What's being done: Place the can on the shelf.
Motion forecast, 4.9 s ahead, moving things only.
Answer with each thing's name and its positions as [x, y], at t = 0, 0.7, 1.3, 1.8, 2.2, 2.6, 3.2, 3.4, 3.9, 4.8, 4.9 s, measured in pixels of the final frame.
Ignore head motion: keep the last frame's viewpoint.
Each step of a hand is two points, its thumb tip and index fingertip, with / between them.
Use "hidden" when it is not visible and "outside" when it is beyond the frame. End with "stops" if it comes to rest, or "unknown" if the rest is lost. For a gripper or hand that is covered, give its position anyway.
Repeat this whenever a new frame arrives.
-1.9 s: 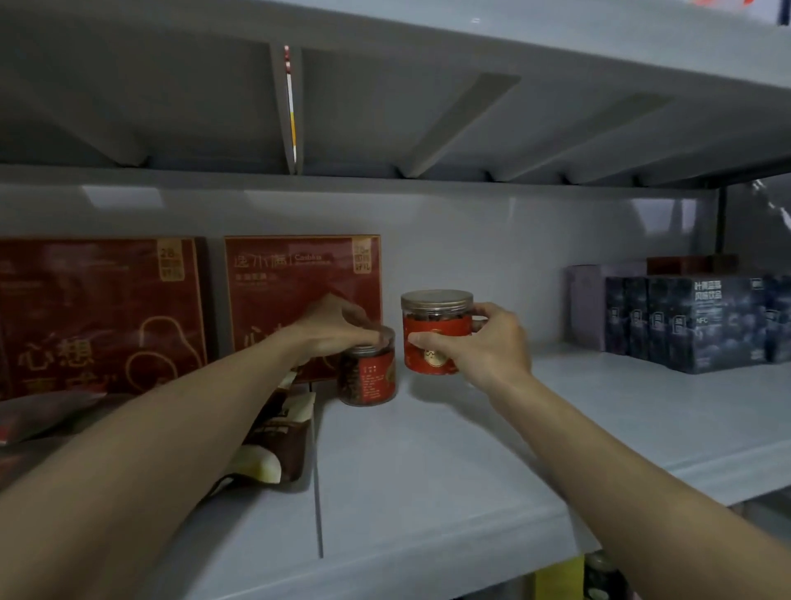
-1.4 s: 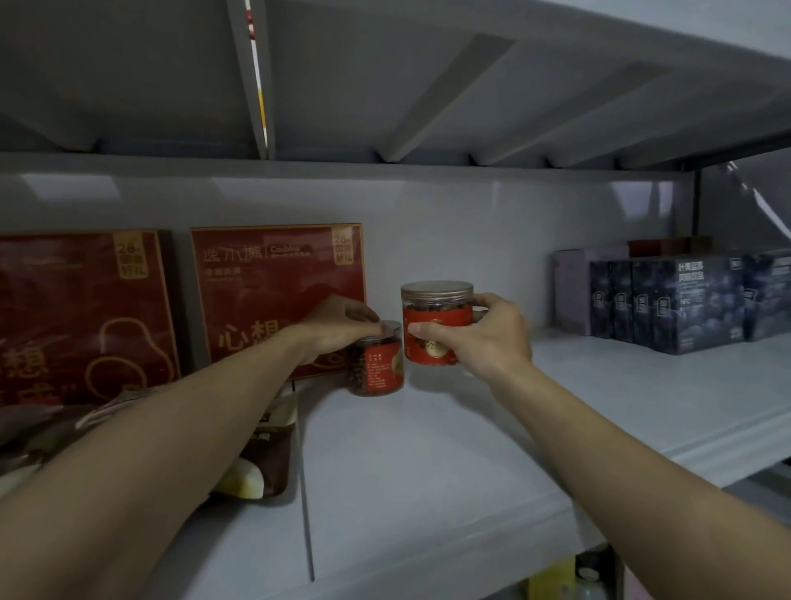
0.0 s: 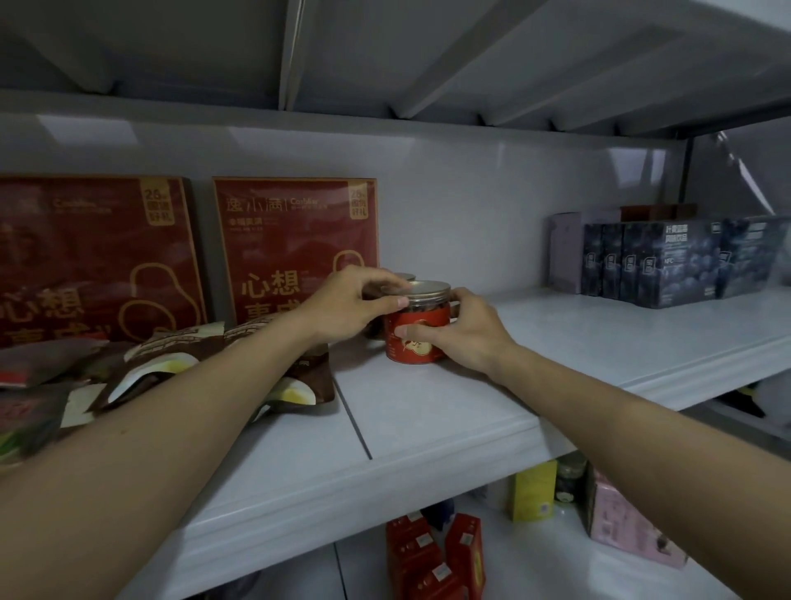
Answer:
left hand: [405, 300]/[414, 288] [438, 324]/[442, 289] outside outside outside outside outside outside outside outside outside
right hand: [398, 329]/[431, 294] [477, 335]/[496, 316] outside outside outside outside outside outside outside outside outside

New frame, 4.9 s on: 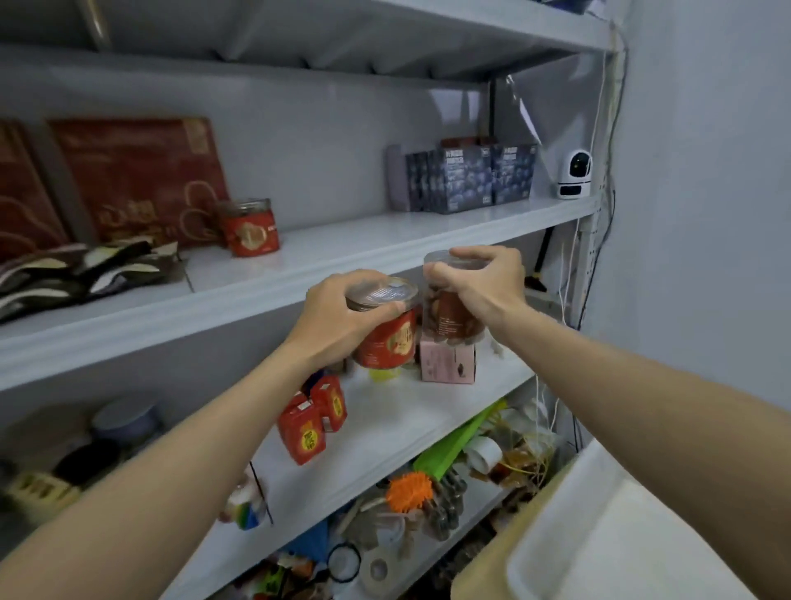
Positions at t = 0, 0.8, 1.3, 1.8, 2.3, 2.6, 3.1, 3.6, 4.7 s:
red-label can with metal lid: [383, 323] [270, 230] stops
clear nut jar with brown label: [454, 298] [350, 212] [327, 208] [329, 208] [322, 178] [315, 171] [294, 173] [292, 204] [296, 214]
left hand: [407, 302]/[396, 282] [282, 199]/[266, 181] [275, 204]/[256, 190] [270, 183]/[244, 158] [316, 174]/[302, 130] [311, 163]/[303, 130] [289, 168]/[285, 137] [286, 198]/[283, 172] [288, 202]/[284, 185]
right hand: [430, 263]/[450, 253] [319, 163]/[347, 163] [297, 162]/[323, 162] [297, 160]/[326, 158] [289, 129]/[322, 130] [284, 122]/[313, 127] [286, 139]/[306, 137] [285, 178]/[304, 168] [289, 188]/[301, 184]

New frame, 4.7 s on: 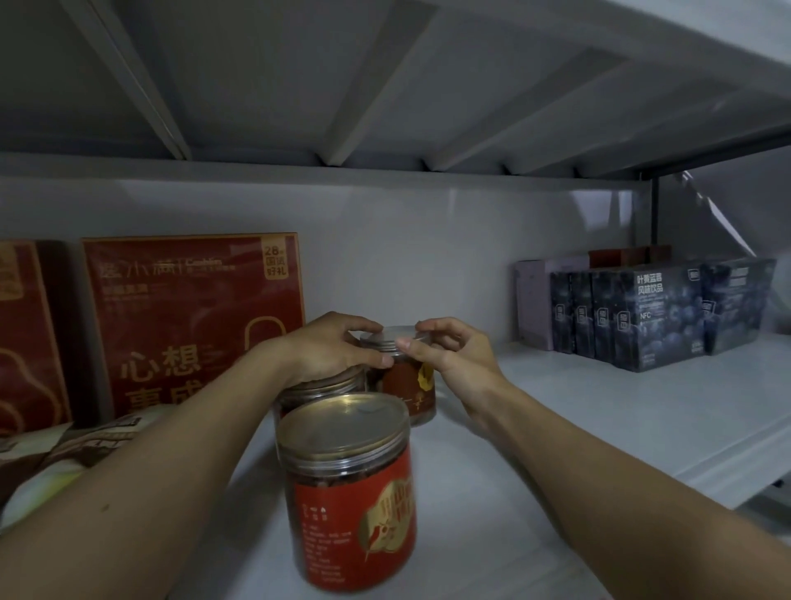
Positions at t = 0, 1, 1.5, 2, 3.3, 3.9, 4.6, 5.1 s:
left hand: [392, 361]/[386, 327] [485, 362]/[461, 295] outside/[744, 459] unknown
right hand: [397, 342]/[414, 330] [521, 399]/[525, 332] outside unknown

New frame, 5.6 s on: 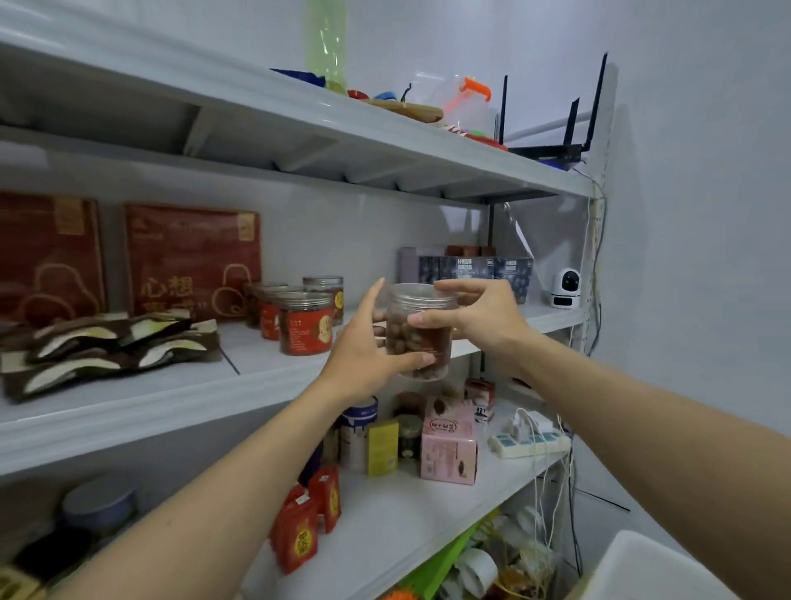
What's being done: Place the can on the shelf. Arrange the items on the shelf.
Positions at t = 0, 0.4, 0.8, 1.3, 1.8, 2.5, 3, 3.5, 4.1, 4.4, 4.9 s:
clear nut jar with brown label: [419, 330] [400, 280] [381, 275] [358, 299] [350, 302] [346, 301] [346, 303] [347, 303] stops
left hand: [433, 360]/[389, 278] [400, 300]/[372, 234] [372, 292]/[359, 250] [351, 305]/[343, 278] [346, 305]/[336, 282] [345, 302]/[334, 283] [342, 303]/[331, 282] [342, 299]/[331, 279] [292, 268]/[279, 233] [226, 276]/[207, 233] [153, 285]/[138, 238]
right hand: [410, 320]/[431, 286] [394, 262]/[406, 244] [369, 260]/[380, 249] [348, 288]/[362, 273] [346, 291]/[356, 275] [344, 294]/[351, 278] [347, 285]/[352, 274] [351, 281]/[355, 272] [298, 268]/[308, 251] [252, 279]/[260, 258] [193, 291]/[210, 255]

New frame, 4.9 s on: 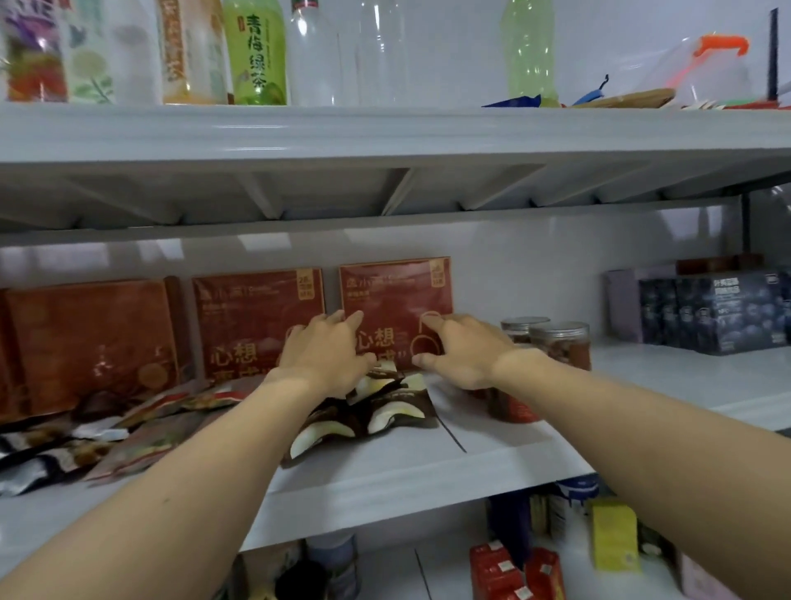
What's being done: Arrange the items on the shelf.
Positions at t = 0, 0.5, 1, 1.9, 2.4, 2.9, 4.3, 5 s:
left hand: [375, 350]/[360, 303] [368, 318]/[361, 276] [364, 315]/[365, 256] [362, 314]/[363, 258] [320, 320]/[322, 273] [251, 333]/[255, 278] [242, 348]/[245, 276] [239, 352]/[243, 280]
right hand: [410, 355]/[419, 313] [390, 313]/[399, 284] [395, 317]/[390, 250] [406, 311]/[392, 257] [349, 328]/[349, 303] [278, 344]/[280, 297] [272, 350]/[260, 269] [285, 343]/[268, 288]

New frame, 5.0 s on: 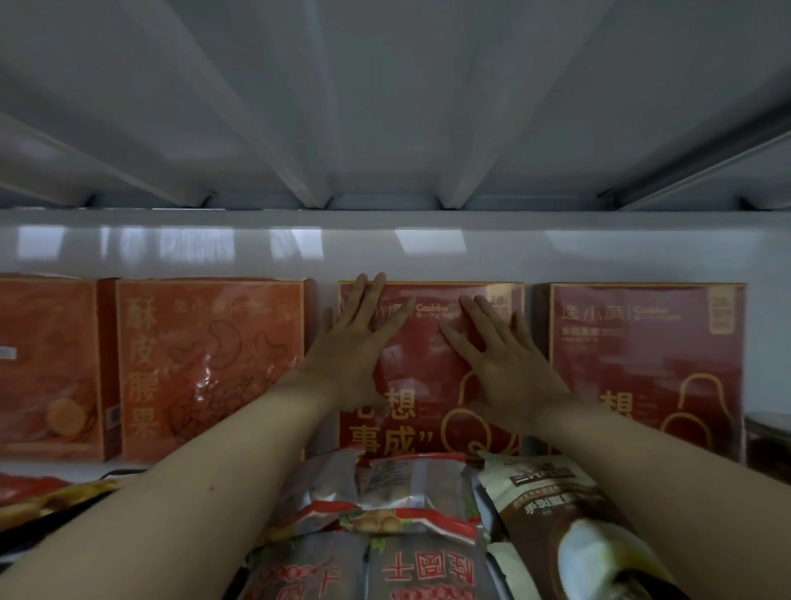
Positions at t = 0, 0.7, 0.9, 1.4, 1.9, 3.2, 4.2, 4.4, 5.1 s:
left hand: [389, 402]/[411, 293] [352, 396]/[348, 339] [278, 420]/[269, 359] outside/[8, 395] [20, 438]/[71, 357] [177, 355]/[207, 271] [57, 373]/[100, 313] outside/[33, 302] outside
right hand: [461, 398]/[445, 309] [389, 403]/[391, 347] [331, 434]/[352, 364] outside/[122, 428] [155, 457]/[191, 371] [260, 370]/[239, 266] [142, 353]/[171, 304] [95, 353]/[102, 300] [60, 352]/[39, 271]

